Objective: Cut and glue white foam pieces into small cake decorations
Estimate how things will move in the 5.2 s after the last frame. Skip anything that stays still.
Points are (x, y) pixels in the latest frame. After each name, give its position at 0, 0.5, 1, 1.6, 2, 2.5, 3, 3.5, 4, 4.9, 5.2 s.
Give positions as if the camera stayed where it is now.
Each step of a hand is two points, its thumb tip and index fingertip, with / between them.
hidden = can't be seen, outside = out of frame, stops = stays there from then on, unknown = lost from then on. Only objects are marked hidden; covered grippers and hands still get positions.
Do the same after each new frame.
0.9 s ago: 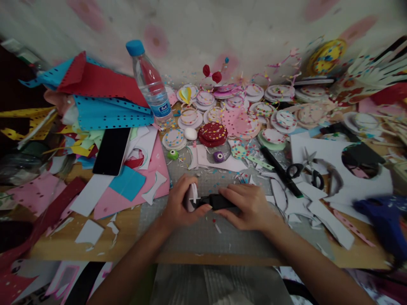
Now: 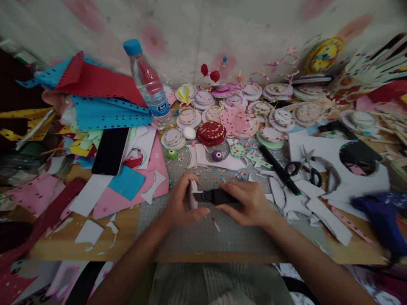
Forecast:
white round foam disc: (193, 194) (194, 196) (193, 198) (189, 197) (194, 195) (197, 192) (183, 187) (190, 190) (192, 194) (193, 196) (193, 197)
black utility knife: (221, 197) (218, 203) (217, 204) (225, 194) (232, 184) (235, 180) (234, 180) (224, 193) (218, 202) (217, 206) (217, 205)
left hand: (208, 211)/(200, 186) (211, 212)/(202, 194) (212, 211)/(202, 198) (206, 204)/(199, 191) (201, 200)/(200, 192) (205, 203)/(206, 175) (189, 189)/(187, 179) (198, 199)/(199, 183) (208, 210)/(202, 187) (210, 213)/(200, 195) (210, 212)/(198, 196)
right hand: (217, 205)/(219, 192) (216, 213)/(217, 199) (215, 214)/(217, 198) (220, 202)/(222, 189) (225, 191)/(228, 185) (228, 186)/(231, 182) (227, 187)/(231, 182) (219, 200)/(221, 189) (216, 212)/(217, 200) (216, 215)/(217, 201) (215, 216)/(216, 201)

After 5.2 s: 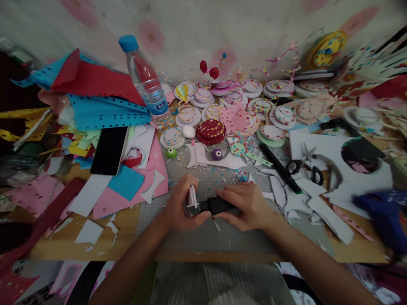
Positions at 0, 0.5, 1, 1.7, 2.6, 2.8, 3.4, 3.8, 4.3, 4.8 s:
white round foam disc: (193, 197) (192, 197) (192, 197) (193, 199) (192, 201) (192, 202) (192, 203) (191, 203) (196, 198) (202, 193)
black utility knife: (217, 205) (217, 203) (216, 207) (216, 208) (216, 208) (215, 207) (215, 210) (215, 207) (225, 196) (261, 172)
left hand: (210, 212)/(198, 196) (209, 211)/(198, 197) (209, 215)/(197, 197) (210, 223)/(199, 199) (208, 213)/(197, 202) (207, 213)/(196, 205) (207, 220)/(196, 205) (207, 212)/(196, 206) (205, 210)/(201, 192) (203, 184)/(199, 181)
right hand: (215, 216)/(216, 200) (214, 215)/(217, 198) (215, 217)/(214, 200) (215, 218)/(214, 201) (214, 218)/(214, 201) (214, 218)/(215, 202) (215, 221)/(215, 205) (214, 219)/(214, 202) (222, 206)/(223, 193) (254, 174)/(247, 174)

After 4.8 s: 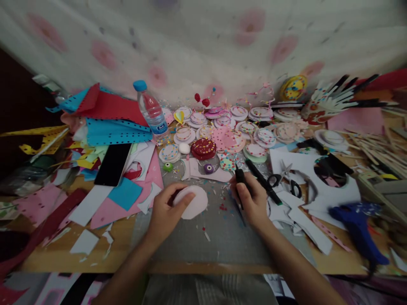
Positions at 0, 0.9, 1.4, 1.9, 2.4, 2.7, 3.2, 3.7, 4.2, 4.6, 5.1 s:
black utility knife: (241, 184) (226, 201) (211, 208) (210, 209) (213, 202) (211, 208) stops
left hand: (193, 193)/(190, 191) (207, 218)/(201, 184) (209, 226)/(199, 200) (210, 219)/(204, 192) (206, 213)/(201, 191) (205, 222)/(203, 184) (202, 215)/(200, 194) (204, 216)/(201, 189) (201, 216)/(200, 188) (202, 211)/(196, 195) (202, 215)/(198, 187)
right hand: (234, 184)/(231, 186) (220, 210)/(219, 200) (206, 216)/(210, 207) (205, 216)/(211, 208) (208, 211)/(214, 203) (206, 216)/(212, 207) stops

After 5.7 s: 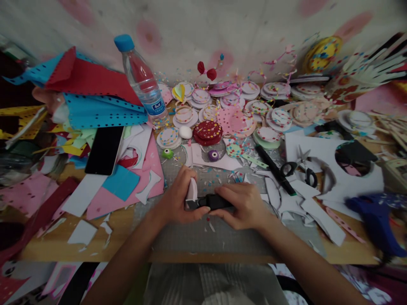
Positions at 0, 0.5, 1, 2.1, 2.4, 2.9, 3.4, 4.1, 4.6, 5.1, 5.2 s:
black utility knife: (216, 202) (216, 201) (216, 204) (215, 207) (215, 206) (218, 201) (218, 201) (219, 195) stops
left hand: (209, 207)/(199, 186) (208, 211)/(201, 187) (208, 212)/(200, 192) (207, 216)/(198, 194) (206, 212)/(197, 196) (207, 217)/(199, 187) (211, 212)/(202, 171) (210, 204)/(202, 171) (208, 198)/(200, 173) (211, 198)/(202, 181) (210, 197)/(202, 182)
right hand: (210, 212)/(216, 199) (211, 213)/(217, 200) (211, 217)/(216, 203) (211, 219)/(217, 206) (211, 218)/(216, 203) (213, 214)/(217, 200) (215, 212)/(218, 199) (213, 205)/(220, 197) stops

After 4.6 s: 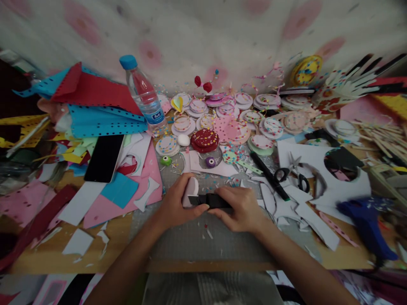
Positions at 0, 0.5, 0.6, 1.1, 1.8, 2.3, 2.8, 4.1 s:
left hand: (205, 204)/(198, 180) (208, 204)/(199, 188) (208, 203)/(199, 188) (202, 207)/(196, 182) (202, 208)/(195, 184) (201, 207)/(195, 184) (201, 209)/(197, 184) (207, 216)/(197, 185)

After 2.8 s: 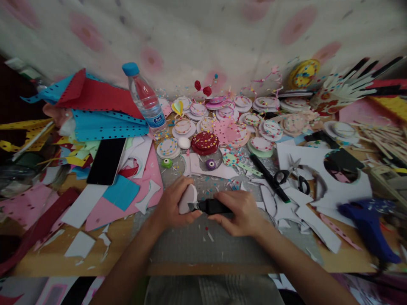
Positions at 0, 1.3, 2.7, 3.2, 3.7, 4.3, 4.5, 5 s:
white round foam disc: (188, 198) (190, 198) (189, 203) (191, 195) (186, 200) (201, 196) (203, 203) (190, 195)
black utility knife: (215, 207) (215, 208) (215, 210) (237, 186) (236, 186) (235, 186) (233, 188) (229, 188)
left hand: (202, 211)/(197, 186) (207, 218)/(197, 188) (208, 217)/(200, 194) (193, 193)/(202, 180) (182, 192)/(182, 182) (201, 188)/(205, 184) (201, 203)/(209, 184) (196, 222)/(199, 183)
right hand: (208, 218)/(217, 209) (209, 219)/(215, 208) (208, 221)/(215, 209) (228, 192)/(231, 188) unknown

